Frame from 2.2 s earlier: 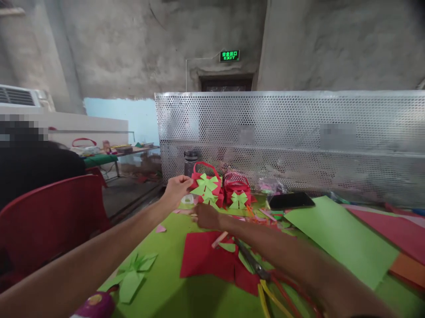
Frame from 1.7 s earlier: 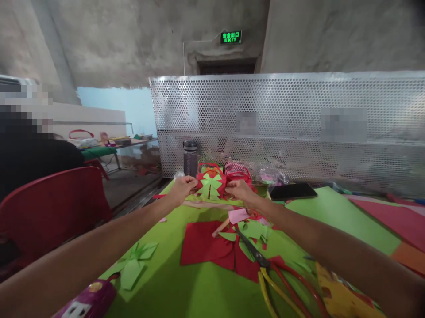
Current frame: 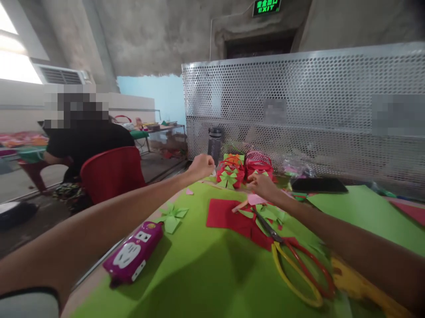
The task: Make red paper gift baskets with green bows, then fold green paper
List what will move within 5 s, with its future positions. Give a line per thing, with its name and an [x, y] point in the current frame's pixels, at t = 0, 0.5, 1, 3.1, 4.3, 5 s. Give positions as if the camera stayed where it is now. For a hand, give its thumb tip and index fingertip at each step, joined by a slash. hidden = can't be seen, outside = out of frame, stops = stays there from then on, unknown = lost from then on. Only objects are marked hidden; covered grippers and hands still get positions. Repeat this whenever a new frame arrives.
scissors with yellow and red handles: [282, 246] [282, 246] [278, 241] [329, 241] [301, 248] [306, 245]
red paper square: [220, 214] [220, 214] [221, 207] [209, 226] stops
green paper bow: hidden hidden hidden [283, 242] [189, 213] [189, 213]
red paper bow: [247, 227] [247, 227] [247, 227] [247, 227] [251, 225] [251, 211]
left hand: [217, 164]/[215, 161] [225, 232]/[225, 230] [237, 230]/[237, 221] [275, 263]/[272, 251] [232, 226]/[228, 225] [242, 204]/[240, 211]
right hand: [244, 185]/[246, 181] [270, 232]/[267, 227] [307, 275]/[306, 276] [352, 274]/[334, 236] [312, 276]/[307, 261] [320, 274]/[311, 255]

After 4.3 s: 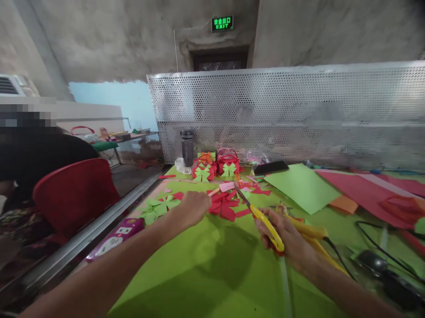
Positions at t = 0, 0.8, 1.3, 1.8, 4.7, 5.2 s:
scissors with yellow and red handles: [255, 213] [259, 209] [256, 213] [257, 213] [232, 237] [229, 243]
red paper bow: [219, 205] [217, 193] [165, 176] [162, 204] stops
short red paper strip: [243, 213] [243, 213] [243, 213] [243, 213] [207, 222] [256, 215]
left hand: [204, 209]/[201, 209] [210, 189]/[209, 196] [163, 179]/[161, 183] [206, 202]/[203, 205] [216, 212]/[211, 208] [232, 189]/[230, 184]
right hand: [254, 223]/[255, 218] [257, 219]/[256, 212] [256, 220]/[260, 228] [256, 218]/[258, 224] [245, 269]/[234, 232] [248, 280]/[231, 234]

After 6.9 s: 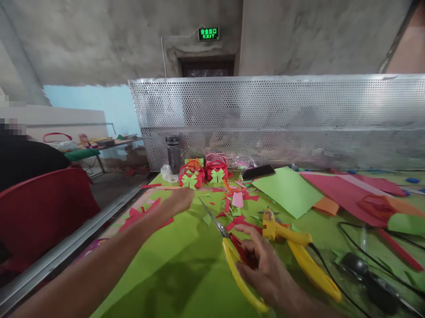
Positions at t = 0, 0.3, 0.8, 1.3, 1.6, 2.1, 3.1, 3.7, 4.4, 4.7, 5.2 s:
scissors with yellow and red handles: [228, 240] [251, 213] [257, 208] [256, 206] [238, 218] [224, 211] [242, 200] stops
large light green paper sheet: [289, 190] [289, 190] [289, 190] [289, 190] [289, 190] [289, 190] [289, 190] [272, 204] [243, 228] [208, 244] [208, 237]
short red paper strip: [246, 225] [246, 225] [248, 209] hidden hidden hidden hidden hidden hidden hidden hidden
small pink paper piece: [238, 200] [238, 200] [241, 194] [254, 192] [260, 191] stops
pile of red and green paper scraps: [234, 213] [234, 213] [238, 201] [241, 192] [251, 197] stops
left hand: [196, 203]/[195, 197] [219, 254]/[211, 226] [246, 206]/[242, 197] [242, 193]/[239, 187] [216, 231]/[213, 223] [215, 233]/[217, 230] [234, 229]/[232, 213] [244, 220]/[241, 207] [198, 239]/[210, 238] [154, 245]/[167, 251] [176, 254]/[194, 236]
right hand: [231, 266]/[230, 231] [251, 224]/[252, 205] [257, 220]/[258, 199] [255, 214]/[258, 197] [237, 229]/[239, 212] [221, 217]/[225, 210] [284, 208]/[287, 201] unknown

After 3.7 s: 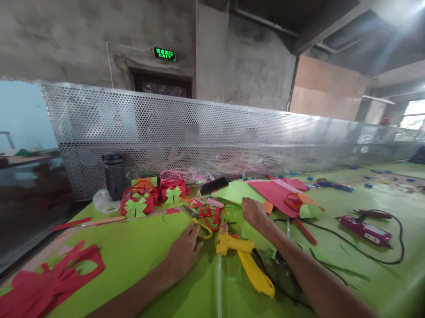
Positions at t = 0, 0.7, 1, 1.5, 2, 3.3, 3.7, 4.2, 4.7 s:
large light green paper sheet: [221, 220] [192, 255] [151, 291] [154, 280] [157, 285] [128, 293] stops
yellow hot glue gun: [239, 247] [239, 247] [239, 247] [239, 247] [239, 247] [242, 239] [245, 236] [241, 237] [245, 241]
left hand: [201, 242]/[199, 227] [138, 289]/[157, 280] outside outside/[127, 290] outside outside outside/[170, 317] outside outside

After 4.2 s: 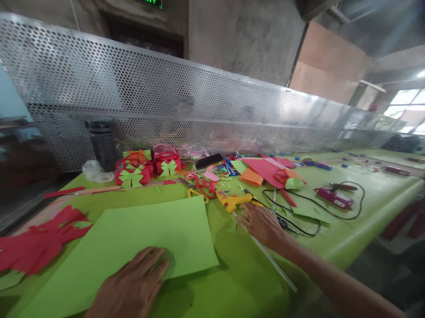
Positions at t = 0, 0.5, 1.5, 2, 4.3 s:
yellow hot glue gun: [234, 201] [237, 206] [257, 203] [258, 214] [259, 214]
left hand: [160, 279]/[169, 263] [157, 278]/[168, 264] [158, 282]/[164, 266] [157, 283]/[164, 268] [135, 278]/[160, 264]
right hand: [239, 216]/[241, 211] [250, 206]/[243, 199] [269, 208]/[264, 200] [270, 215]/[264, 210] [255, 230]/[255, 238]

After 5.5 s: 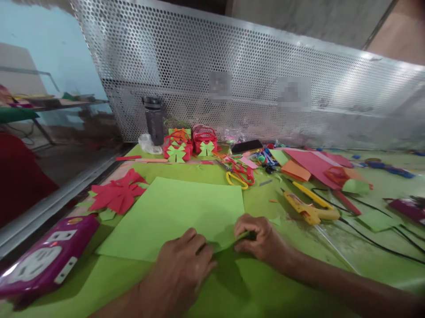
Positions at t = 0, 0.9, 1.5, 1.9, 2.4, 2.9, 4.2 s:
large light green paper sheet: [181, 215] [189, 230] [190, 241] [187, 241] [189, 238] [191, 234] [190, 247]
left hand: [210, 254]/[206, 265] [196, 221]/[184, 237] [192, 228]/[181, 243] [186, 228]/[178, 241] [183, 228]/[173, 241] unknown
right hand: [230, 243]/[239, 244] [237, 221]/[235, 211] [254, 239]/[239, 213] [261, 237]/[248, 211] [263, 241]/[252, 221] [258, 235]/[248, 228] [265, 237]/[249, 230]

